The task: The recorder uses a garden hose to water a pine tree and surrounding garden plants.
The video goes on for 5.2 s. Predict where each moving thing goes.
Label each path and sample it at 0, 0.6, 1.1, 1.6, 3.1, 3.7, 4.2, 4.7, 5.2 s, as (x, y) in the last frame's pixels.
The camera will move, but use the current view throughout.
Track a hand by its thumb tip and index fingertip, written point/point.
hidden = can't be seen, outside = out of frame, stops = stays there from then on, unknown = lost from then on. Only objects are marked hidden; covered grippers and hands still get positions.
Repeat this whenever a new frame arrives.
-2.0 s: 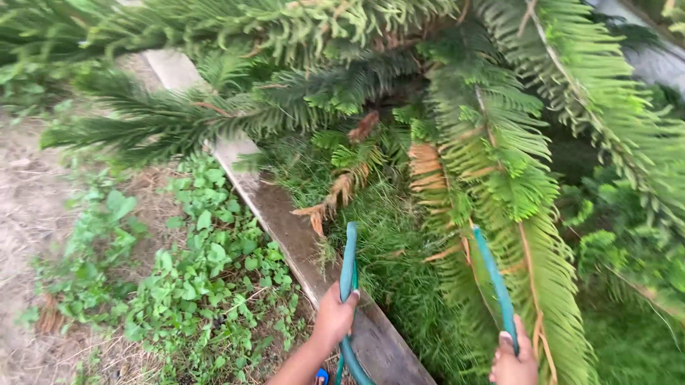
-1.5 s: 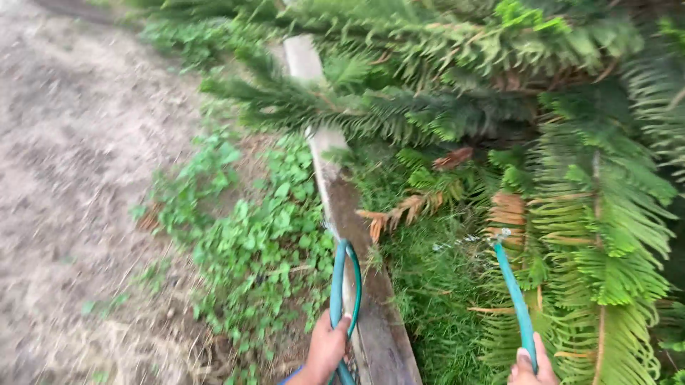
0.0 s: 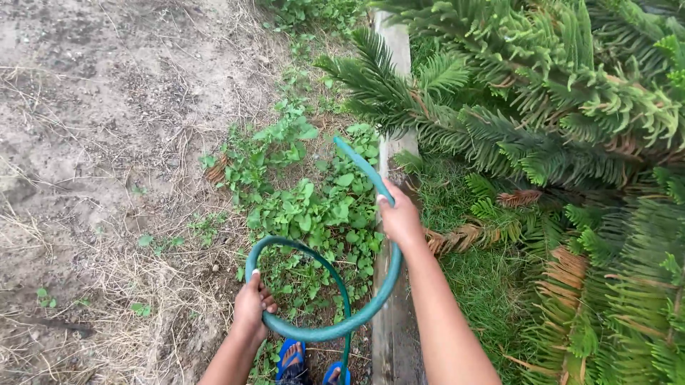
green garden hose: (334, 332) (338, 308) (339, 317) (349, 328) (341, 352) (333, 366) (359, 364) (355, 379) (350, 382)
left hand: (256, 272)/(261, 286) (250, 276)/(257, 287) (249, 284)/(257, 296) (260, 282)/(266, 295) (276, 266)/(276, 281) (259, 278)/(261, 292) (281, 271)/(281, 286) (287, 277)/(284, 291) (285, 279)/(283, 292)
right hand: (381, 199)/(385, 176) (360, 169)/(364, 146) (362, 176)/(366, 151) (383, 193)/(386, 174) (372, 233)/(372, 212) (366, 247)/(367, 226) (410, 254)/(418, 234) (422, 279)/(428, 262) (408, 290)/(413, 275)

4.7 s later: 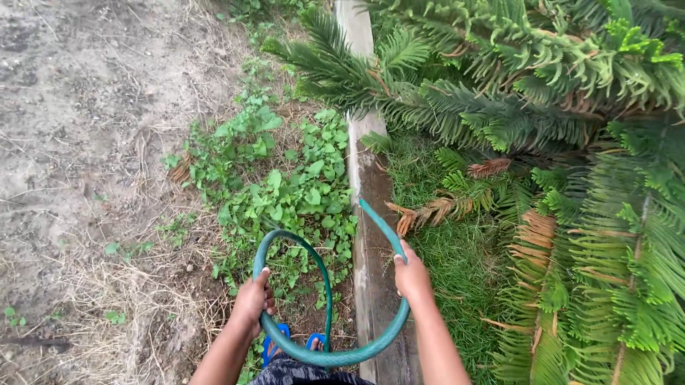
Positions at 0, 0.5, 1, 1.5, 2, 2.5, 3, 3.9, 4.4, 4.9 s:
green garden hose: (342, 358) (338, 363) (257, 348) (328, 347) (297, 353) (289, 332) (287, 346) (316, 377) (321, 377) (327, 368)
left hand: (265, 270)/(264, 285) (263, 272)/(263, 286) (249, 288)/(249, 301) (231, 275)/(231, 290) (237, 255)/(234, 271) (232, 236)/(242, 242) (234, 237)/(243, 243) (262, 265)/(269, 269) (262, 272)/(270, 276) (260, 270)/(269, 274)
right hand: (398, 256)/(403, 238) (387, 268)/(391, 253) (367, 275)/(370, 262) (336, 278)/(339, 265) (333, 277)/(338, 267) (325, 272)/(325, 264) (324, 285)/(324, 276) (363, 318)/(365, 308) (376, 308)/(384, 297) (381, 292)/(389, 280)

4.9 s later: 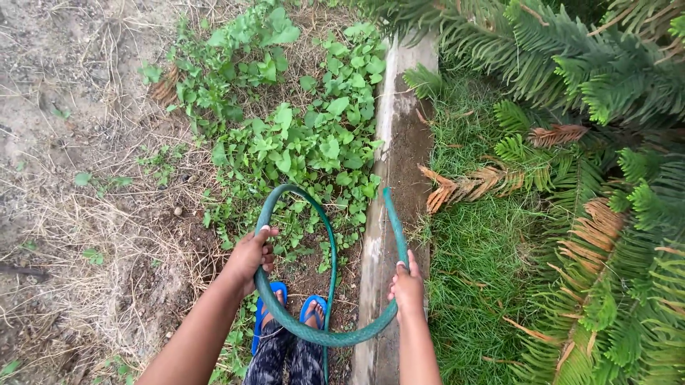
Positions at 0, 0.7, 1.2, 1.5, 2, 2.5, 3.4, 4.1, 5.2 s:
green garden hose: (330, 339) (330, 339) (333, 342) (337, 343) (335, 333) (330, 338) (322, 357) (296, 343) (314, 239)
left hand: (266, 227)/(276, 233) (267, 234)/(277, 240) (266, 234)/(276, 239) (269, 238)/(279, 243) (267, 235)/(277, 240) (262, 240)/(273, 245) (265, 246)/(275, 252) (312, 251)/(314, 254) (317, 271)/(317, 271)
right hand: (398, 265)/(408, 251) (399, 263)/(409, 248) (402, 263)/(413, 248) (404, 261)/(415, 246) (405, 248)/(415, 231) (401, 251)/(412, 234) (388, 264)/(401, 244) (389, 296)/(402, 280) (375, 271)/(392, 267)

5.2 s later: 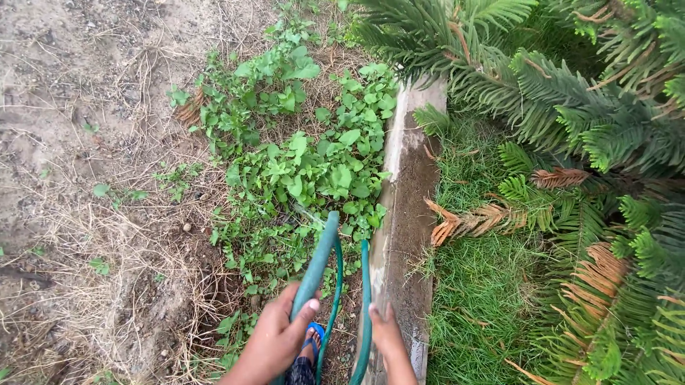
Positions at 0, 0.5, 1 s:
green garden hose: (316, 267) (393, 314) (393, 328)
left hand: (318, 303)/(318, 302) (383, 363)/(375, 337) (319, 375)/(325, 367)
right hand: (374, 304)/(391, 300) (400, 232)/(392, 237) (409, 237)/(408, 248)

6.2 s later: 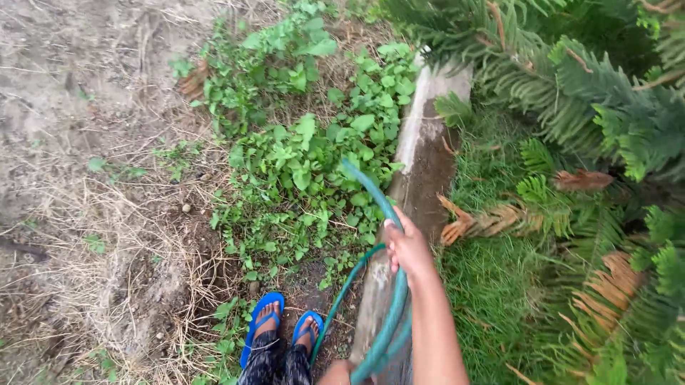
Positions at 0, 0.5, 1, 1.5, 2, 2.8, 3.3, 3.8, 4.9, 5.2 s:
green garden hose: (387, 329) (367, 348) outside (319, 368) outside (338, 372) (343, 361) (338, 359) (332, 363) (335, 365)
left hand: (361, 380)/(358, 377) outside/(302, 379) outside (225, 328)/(241, 334) (235, 305)/(234, 323) (246, 286)/(248, 306) (250, 278)/(251, 299) (242, 278)/(243, 297) (236, 288)/(237, 308) (236, 289)/(238, 310)
right hand: (388, 224)/(392, 206) (402, 263)/(412, 247) (392, 293)/(403, 271) (400, 298)/(413, 280) (411, 318)/(408, 319) (429, 303)/(442, 280) (433, 296)/(444, 272) (422, 293)/(435, 271) stops

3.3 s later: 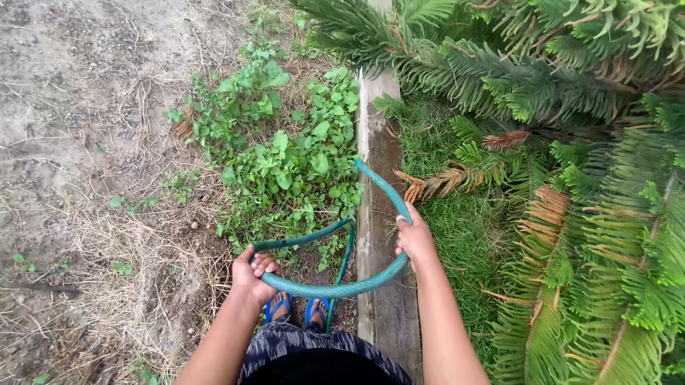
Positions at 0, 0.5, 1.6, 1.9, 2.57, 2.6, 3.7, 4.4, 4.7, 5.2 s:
green garden hose: (340, 291) (336, 292) (332, 295) (334, 296) (341, 301) (341, 302) (341, 304) (330, 306) (336, 305) (347, 299)
left hand: (251, 246)/(254, 258) (244, 247)/(247, 258) (240, 255)/(244, 267) (241, 254)/(245, 267) (251, 254)/(254, 268) (249, 255)/(252, 269) (252, 256)/(254, 269) (237, 262)/(240, 275) (247, 257)/(250, 270) (261, 249)/(262, 262)
right hand: (399, 220)/(406, 203) (391, 223)/(400, 207) (388, 223)/(398, 206) (391, 226)/(401, 209) (394, 232)/(401, 216) (391, 231)/(398, 216) (396, 241)/(403, 226) (375, 237)/(379, 218) (386, 236)/(390, 220) (405, 234)/(411, 219)

